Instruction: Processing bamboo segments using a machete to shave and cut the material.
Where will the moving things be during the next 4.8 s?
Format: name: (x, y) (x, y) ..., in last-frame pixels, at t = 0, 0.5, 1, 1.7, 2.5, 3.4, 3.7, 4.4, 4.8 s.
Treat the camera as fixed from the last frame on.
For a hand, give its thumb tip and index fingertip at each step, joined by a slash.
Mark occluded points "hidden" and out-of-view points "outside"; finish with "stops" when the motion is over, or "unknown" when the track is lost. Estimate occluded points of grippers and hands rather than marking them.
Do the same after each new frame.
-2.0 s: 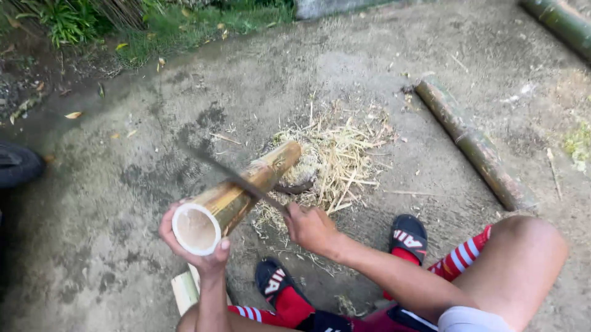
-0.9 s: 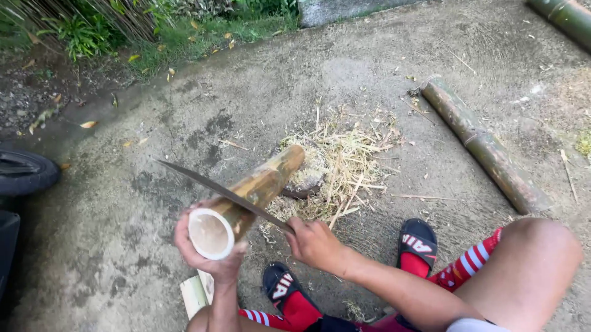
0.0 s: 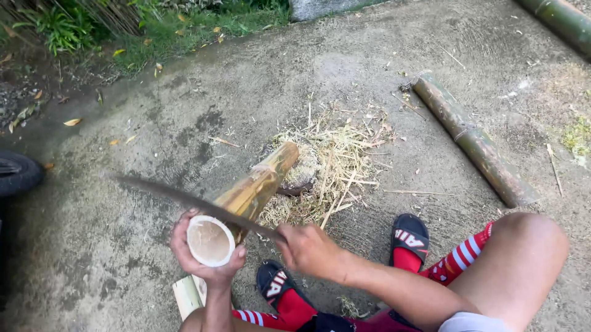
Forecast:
shaved yellow bamboo tube: (248, 197) (244, 191) (244, 199) (237, 192) (239, 191) (238, 196) (239, 193) (243, 189) (245, 194)
machete: (212, 210) (202, 207) (232, 209) (248, 186) (231, 197) (278, 171) (256, 193) (205, 197) (220, 203)
left hand: (242, 248)/(185, 219) (233, 244)/(179, 214) (237, 249)/(180, 221) (229, 240)/(173, 212) (230, 241)/(177, 213) (225, 246)/(170, 213) (226, 245)/(173, 210) (238, 240)/(182, 209) (236, 242)/(185, 212)
right hand: (278, 237)/(281, 234) (277, 245)/(278, 239) (283, 236)/(283, 228) (289, 212)/(290, 215) (283, 228)/(288, 228) (306, 201)/(312, 205) (299, 215)/(298, 215) (277, 237)/(276, 224) (283, 237)/(289, 231)

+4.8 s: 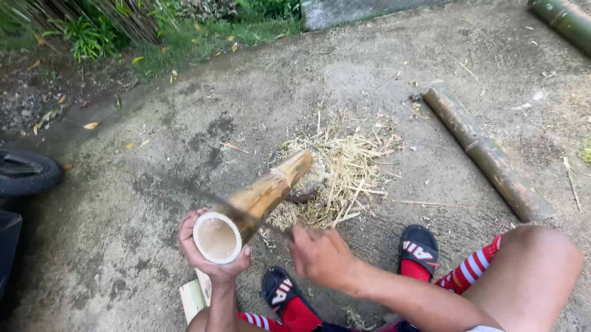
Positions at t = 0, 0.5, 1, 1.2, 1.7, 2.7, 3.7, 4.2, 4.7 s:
machete: (231, 208) (259, 194) (249, 209) (271, 187) (270, 191) (273, 179) (217, 206) (259, 195) (227, 208)
right hand: (291, 244)/(298, 238) (297, 227)/(304, 220) (301, 240)/(307, 233) (309, 221)/(311, 220) (309, 218)/(313, 218) (304, 219)/(306, 217) (288, 243)/(291, 235) (293, 228)/(297, 226) (285, 239)/(289, 236)

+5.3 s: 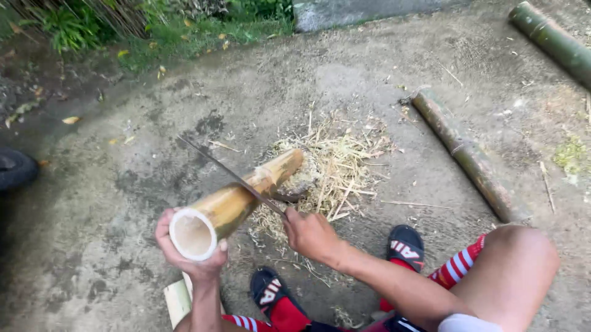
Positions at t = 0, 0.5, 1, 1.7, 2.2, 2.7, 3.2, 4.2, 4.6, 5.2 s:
shaved yellow bamboo tube: (236, 199) (237, 198) (236, 192) (232, 199) (232, 202) (232, 206) (233, 203) (212, 197) (196, 196) (192, 177)
machete: (242, 182) (236, 191) (217, 201) (248, 190) (256, 191) (271, 178) (277, 173) (324, 192) (325, 220) (333, 227)
left hand: (230, 247)/(174, 218) (230, 241)/(178, 212) (229, 238)/(173, 213) (224, 241)/(170, 217) (227, 241)/(173, 217) (223, 235)/(169, 215) (226, 237)/(172, 214) (191, 209)/(133, 197) (167, 197)/(107, 208) (196, 177)/(105, 178)
right hand: (287, 221)/(292, 219) (285, 221)/(288, 223) (279, 230)/(281, 227) (284, 221)/(287, 219) (291, 212)/(292, 211) (305, 209)/(306, 212) (310, 210)/(311, 210) (338, 222)/(337, 219) (336, 260)/(342, 237) (343, 272)/(347, 267)

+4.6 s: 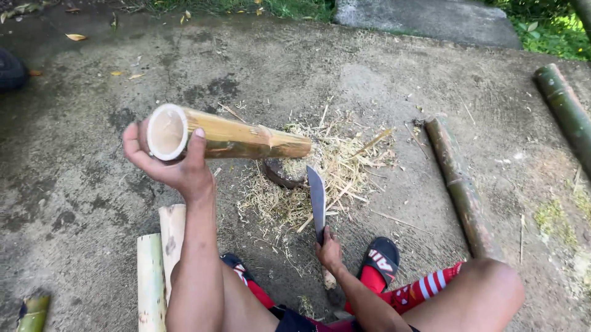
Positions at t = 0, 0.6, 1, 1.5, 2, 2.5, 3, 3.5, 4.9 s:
shaved yellow bamboo tube: (227, 139) (228, 119) (245, 132) (268, 153) (252, 158) (250, 159) (252, 155) (254, 148) (267, 149)
machete: (318, 205) (323, 214) (315, 193) (317, 156) (253, 134) (229, 114) (228, 118) (241, 116) (219, 134)
left hand: (201, 131)/(136, 121) (233, 120)/(141, 90) (255, 136)/(162, 106) (266, 159)/(217, 126) (250, 174)/(181, 134) (251, 180)/(190, 145) (237, 180)/(182, 156) (236, 157)/(182, 139) (247, 177)/(196, 149)
right hand: (317, 244)/(329, 225) (320, 257)/(325, 254) (316, 239)/(313, 241) (326, 221)/(320, 219) (288, 207)/(280, 199) (269, 190)/(266, 190) (272, 193)/(273, 193) (281, 179)/(280, 182) (288, 195)/(286, 184)

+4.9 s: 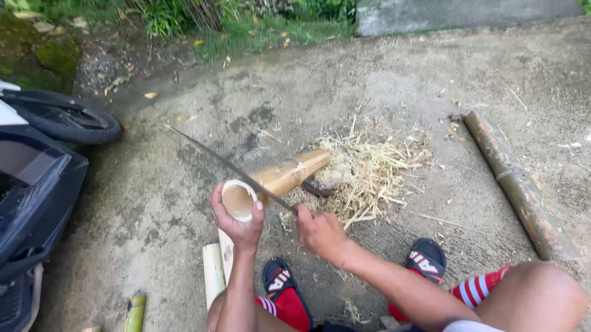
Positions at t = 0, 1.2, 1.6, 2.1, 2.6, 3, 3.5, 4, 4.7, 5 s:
shaved yellow bamboo tube: (275, 181) (274, 187) (267, 183) (266, 184) (267, 186) (271, 185) (279, 190) (278, 195) (280, 186) (279, 191)
machete: (240, 173) (270, 188) (282, 167) (286, 163) (299, 169) (307, 171) (271, 178) (292, 184) (256, 181) (301, 173)
left hand: (260, 205)/(222, 188) (256, 205)/(223, 187) (250, 203)/(217, 187) (252, 208)/(216, 191) (254, 204)/(219, 188) (261, 203)/(227, 184) (269, 203)/(234, 185) (269, 213)/(234, 194) stops
right hand: (301, 218)/(298, 209) (303, 214)/(305, 210) (312, 206)/(314, 203) (316, 198)/(317, 199) (327, 201)/(327, 205) (336, 203)/(335, 203) (306, 220)/(304, 223) (323, 216)/(324, 225) (306, 221)/(305, 223) (322, 204)/(324, 206)

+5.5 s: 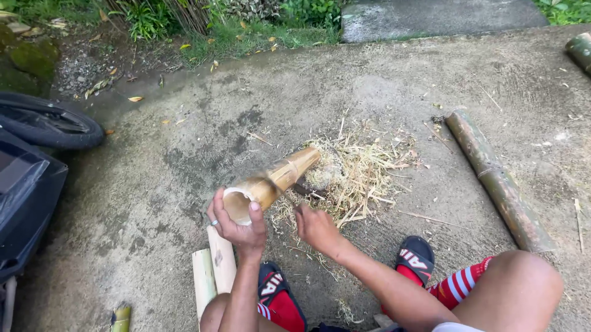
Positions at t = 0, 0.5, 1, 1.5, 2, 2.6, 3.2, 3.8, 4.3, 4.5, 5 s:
machete: (272, 184) (272, 182) (278, 180) (258, 193) (259, 194) (285, 175) (308, 171) (288, 166) (296, 172) (239, 184) (276, 183)
right hand: (297, 212)/(298, 212) (297, 208)/(295, 210) (301, 206)/(300, 205) (290, 216)/(290, 214) (288, 217)/(289, 219) (304, 205)/(303, 209) (326, 205)/(324, 210) (312, 202)/(313, 208) (324, 202)/(323, 208) (291, 222)/(293, 221) (304, 211)/(306, 214)

